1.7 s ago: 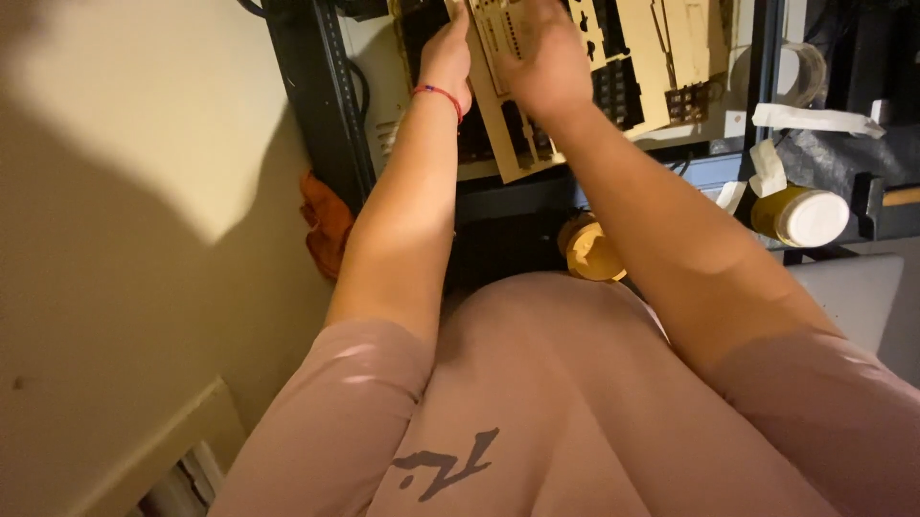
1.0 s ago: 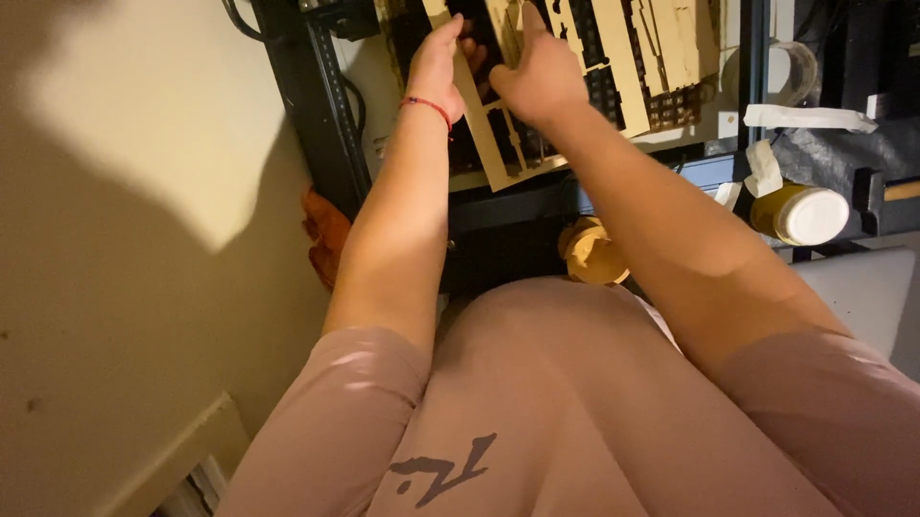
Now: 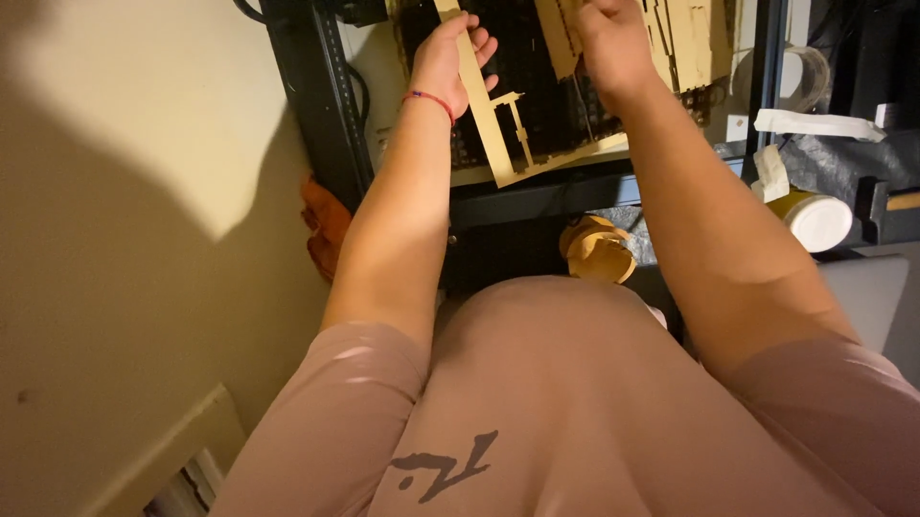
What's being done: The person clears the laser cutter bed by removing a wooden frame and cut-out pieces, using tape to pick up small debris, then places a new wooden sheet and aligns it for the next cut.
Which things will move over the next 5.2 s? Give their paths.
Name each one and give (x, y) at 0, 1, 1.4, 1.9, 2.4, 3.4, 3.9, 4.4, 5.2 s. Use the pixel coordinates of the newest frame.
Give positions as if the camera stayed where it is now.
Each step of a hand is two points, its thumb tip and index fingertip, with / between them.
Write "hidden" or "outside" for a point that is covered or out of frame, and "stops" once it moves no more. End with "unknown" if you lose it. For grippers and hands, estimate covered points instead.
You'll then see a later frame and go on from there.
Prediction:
wooden sheet with cut-out openings: (529, 43) (554, 29) (551, 19) (546, 17) outside stops
engraved wooden cut-out panel: (561, 32) (510, 41) (517, 27) (491, 36) (571, 61) outside hidden hidden hidden
stack of wooden cut-out pieces: (687, 40) (687, 40) (687, 40) (687, 40) (687, 40) (687, 40) (687, 40) (674, 4) (658, 39)
left hand: (468, 18)/(477, 22) (497, 33)/(458, 9) (522, 29)/(478, 12) (486, 40)/(487, 13) (580, 54)/(573, 1) (685, 109)/(684, 67) (584, 97)/(571, 73) (534, 89)/(537, 101) (515, 94)/(516, 101)
right hand: (582, 18)/(609, 29) (562, 38)/(555, 19) (558, 40)/(556, 19) (566, 37)/(560, 19) (601, 74)/(584, 76) outside (759, 153)/(754, 133) (659, 59)/outside (671, 36)/outside

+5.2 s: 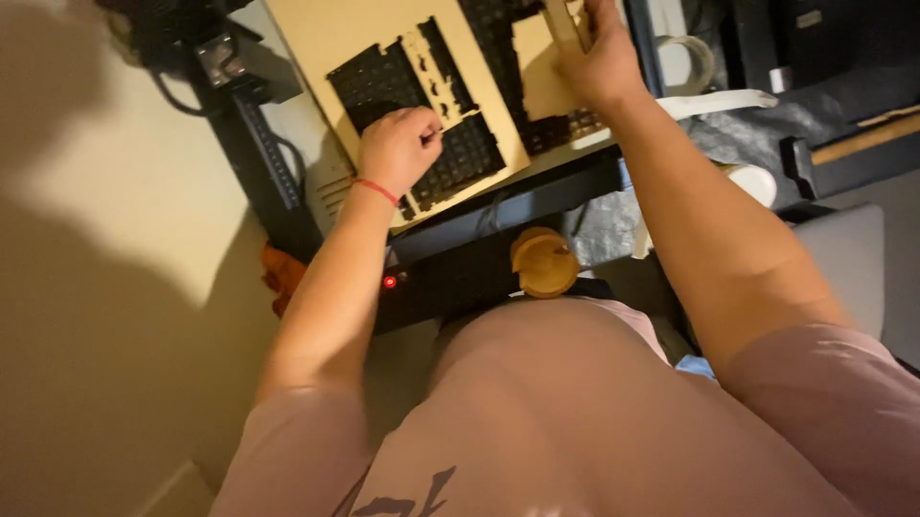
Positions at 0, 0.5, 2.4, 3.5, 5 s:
wooden sheet with cut-out openings: (385, 50) (385, 50) (385, 50) (409, 75) (412, 51)
stack of wooden cut-out pieces: (552, 60) outside hidden hidden hidden
left hand: (433, 135)/(437, 141) (430, 139)/(425, 140) (472, 144)/(458, 148) (449, 123)/(443, 131) (425, 19)/(441, 35)
right hand: (559, 56)/(577, 1) outside (882, 159)/(893, 133) (514, 122)/(510, 122) (527, 133)/(523, 140)

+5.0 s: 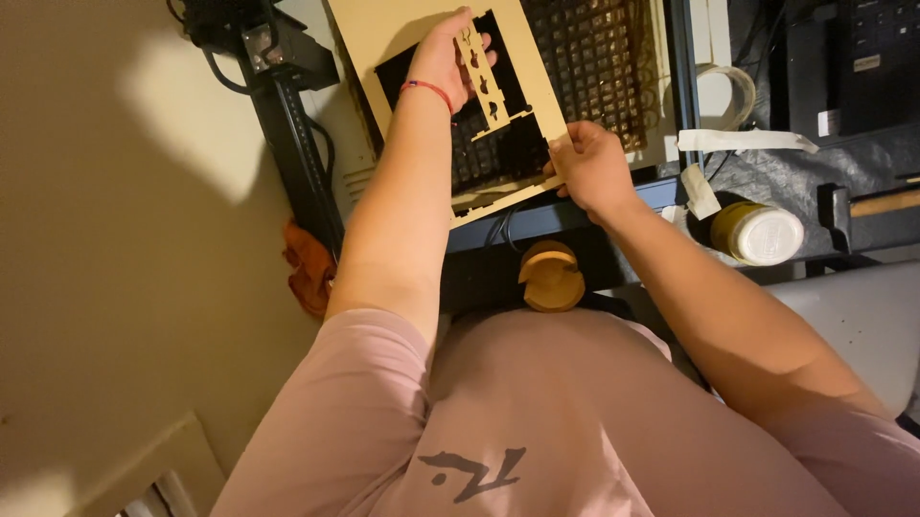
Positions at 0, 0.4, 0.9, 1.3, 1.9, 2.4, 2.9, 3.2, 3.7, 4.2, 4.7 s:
wooden sheet with cut-out openings: (453, 43) (471, 39) (468, 39) (466, 38) (473, 35) (494, 58) stops
left hand: (468, 13)/(484, 29) (488, 11)/(496, 20) (480, 21)/(483, 28) (485, 22)/(481, 28) (449, 46)/(446, 31) (453, 43)/(452, 53) (403, 33)/(405, 64) (458, 71)/(462, 61) (464, 92)/(472, 92) (537, 221)/(538, 213) (563, 269)/(581, 256)
right hand: (556, 140)/(552, 146) (558, 146)/(553, 145) (556, 147)/(551, 146) (556, 143)/(552, 145) (578, 145)/(570, 124) (573, 146)/(602, 88) (514, 119)/(492, 106) (515, 124)/(501, 123) (524, 113)/(507, 116) (546, 166)/(519, 173) (570, 213)/(547, 218)

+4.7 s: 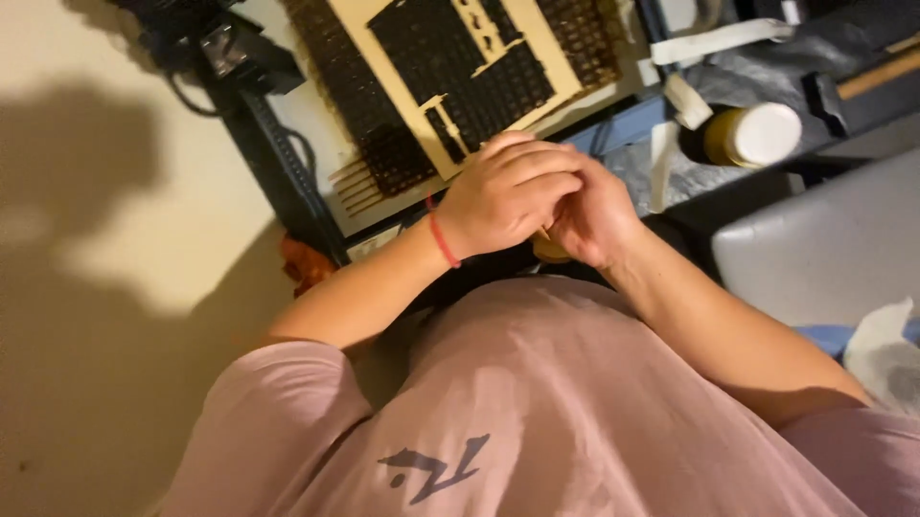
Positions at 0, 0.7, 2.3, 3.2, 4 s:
wooden sheet with cut-out openings: (443, 32) (443, 32) (443, 32) (426, 72) (495, 67)
left hand: (569, 195)/(585, 179) (552, 203)/(557, 192) (465, 253)/(457, 233) (391, 177)/(395, 144) (351, 108)/(355, 105)
right hand: (564, 153)/(543, 163) outside (907, 47)/(886, 28) (515, 112)/(511, 80) (541, 86)/(542, 48)

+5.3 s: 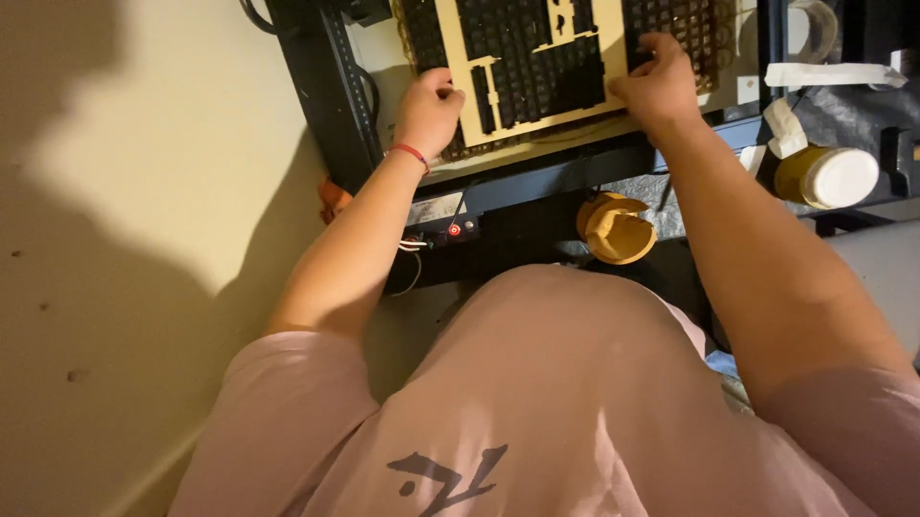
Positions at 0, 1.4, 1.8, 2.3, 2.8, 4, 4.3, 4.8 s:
wooden sheet with cut-out openings: (535, 43) (640, 34) (688, 24) (697, 24) (694, 29) (684, 24) (687, 31) (614, 20)
left hand: (459, 90)/(453, 75) (568, 87)/(568, 76) (528, 115)/(532, 126) (375, 31)/(390, 24) (519, 81)/(495, 19) (487, 14)/outside (546, 67)/outside (479, 7)/outside
right hand: (612, 84)/(642, 43) (737, 62)/(733, 39) (806, 31)/outside (825, 44)/(821, 9) (843, 44)/(826, 14) (822, 46)/(808, 12) (829, 46)/(815, 13) (723, 99)/(717, 71)

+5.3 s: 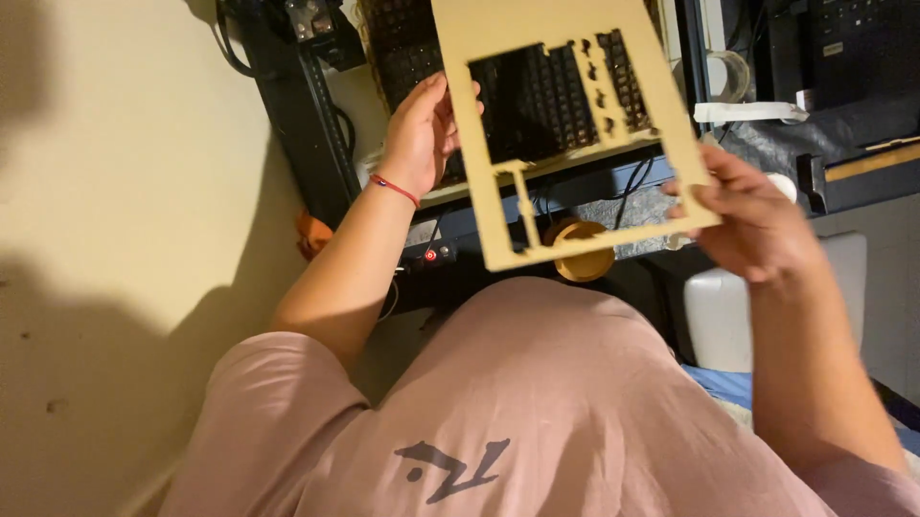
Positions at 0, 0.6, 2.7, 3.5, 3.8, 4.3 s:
wooden sheet with cut-out openings: (561, 79) (830, 145) (816, 218) (531, 109) (495, 91) (470, 72)
left hand: (445, 80)/(462, 79) (628, 165)/(633, 181) (733, 418)/(733, 454) (463, 168)/(452, 186) (430, 124)/(432, 124) (410, 107)/(393, 104)
right hand: (703, 198)/(684, 155) outside (891, 150)/(869, 104) (612, 41)/(613, 12) (587, 79)/(588, 54) (556, 102)/(561, 72)

